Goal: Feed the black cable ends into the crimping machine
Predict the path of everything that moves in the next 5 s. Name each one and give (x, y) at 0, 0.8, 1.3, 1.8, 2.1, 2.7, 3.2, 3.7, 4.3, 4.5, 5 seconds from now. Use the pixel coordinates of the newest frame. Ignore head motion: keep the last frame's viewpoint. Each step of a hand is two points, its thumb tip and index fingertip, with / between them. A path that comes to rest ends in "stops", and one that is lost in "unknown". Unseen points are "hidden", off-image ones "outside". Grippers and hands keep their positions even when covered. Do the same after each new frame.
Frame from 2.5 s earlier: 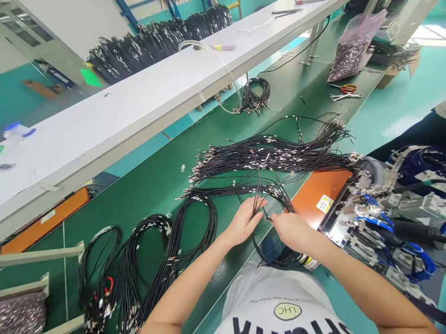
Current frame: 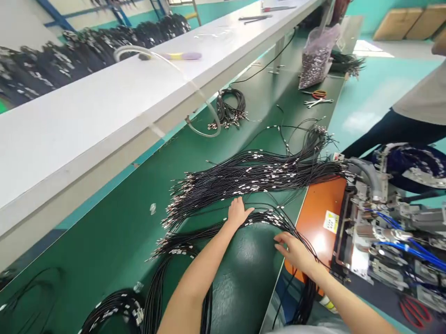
large bundle of black cables: (251, 176) (251, 176) (248, 171) (251, 165) (262, 165) (261, 161) (261, 162) (258, 162) (255, 156) (254, 156) (250, 162)
left hand: (251, 207)/(245, 200) (255, 191)/(253, 195) (283, 188)/(285, 169) (280, 169)/(281, 157) (302, 183)/(301, 164) (307, 165)/(309, 153) (310, 162)/(314, 159) (314, 169)/(318, 152) (311, 144)/(309, 134) (306, 140)/(301, 128) (303, 172)/(298, 167)
right hand: (279, 246)/(275, 242) (284, 214)/(285, 205) (277, 218)/(276, 207) (277, 217)/(277, 206) (278, 218)/(279, 206) (281, 215)/(280, 203) stops

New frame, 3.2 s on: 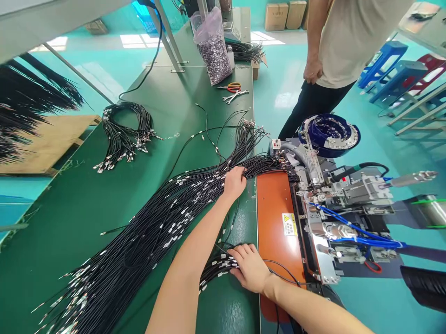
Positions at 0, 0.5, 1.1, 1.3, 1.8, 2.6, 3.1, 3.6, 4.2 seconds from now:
large bundle of black cables: (192, 197) (191, 194) (183, 189) (184, 187) (181, 199) stops
small curved bundle of black cables: (223, 264) (229, 262) (223, 261) (225, 262) (221, 263) (234, 265) stops
left hand: (244, 177)/(247, 171) (254, 179)/(251, 158) (238, 153)/(231, 142) (231, 150)/(219, 137) (243, 190)/(236, 186) (278, 326)/(275, 330) (288, 326)/outside outside/(331, 332) (329, 331)/(340, 316)
right hand: (233, 272)/(228, 253) (233, 271)/(228, 250) (234, 271)/(229, 251) (233, 271)/(228, 251) (233, 273)/(227, 254) outside outside outside outside

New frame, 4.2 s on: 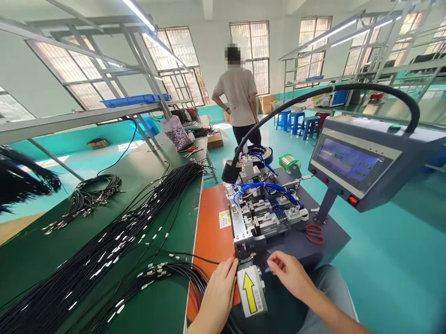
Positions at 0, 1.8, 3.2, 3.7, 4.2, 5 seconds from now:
small curved bundle of black cables: (157, 272) (114, 273) (93, 278) (110, 279) (134, 274) (134, 286)
few straight black cable strands: (157, 237) (157, 237) (116, 266) (127, 255) (81, 266) (126, 261)
left hand: (233, 280)/(242, 260) outside (69, 289)/(75, 289) (96, 268)/(89, 273) (61, 245)/(56, 251) (40, 327)/(51, 324)
right hand: (271, 262)/(270, 267) (136, 283)/(156, 291) unknown

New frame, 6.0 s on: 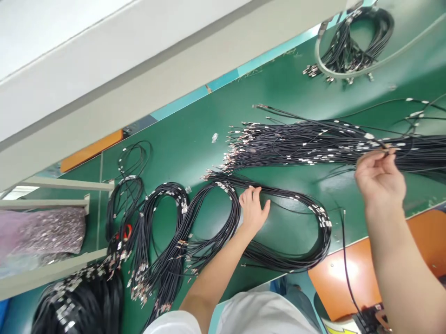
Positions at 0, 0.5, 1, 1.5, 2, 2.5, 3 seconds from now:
large bundle of black cables: (338, 146) (338, 146) (338, 146) (313, 143) (320, 144) (317, 146) (321, 148)
few straight black cable strands: (369, 139) (308, 154) hidden hidden hidden hidden hidden
left hand: (271, 202)/(264, 189) (297, 135)/(296, 139) (327, 175)/(330, 151) (316, 150)/(322, 117) (323, 149)/(319, 131) (310, 119)/(307, 115) (300, 127)/(295, 119)
right hand: (352, 167)/(376, 157) (326, 163)/(322, 162) (392, 175)/(380, 173) (391, 155)/(383, 155) (391, 157)/(384, 157) (383, 155)/(380, 157) (381, 156)/(381, 158)

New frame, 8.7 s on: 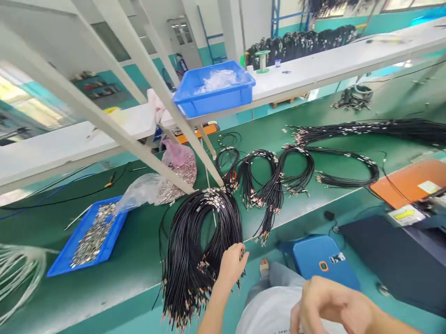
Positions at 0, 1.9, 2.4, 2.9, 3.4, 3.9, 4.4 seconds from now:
large bundle of black cables: (369, 129) (369, 129) (369, 129) (369, 129) (366, 107) (363, 112) hidden
small curved bundle of black cables: (359, 157) (359, 157) (359, 157) (359, 157) (348, 151) (350, 151) (352, 150)

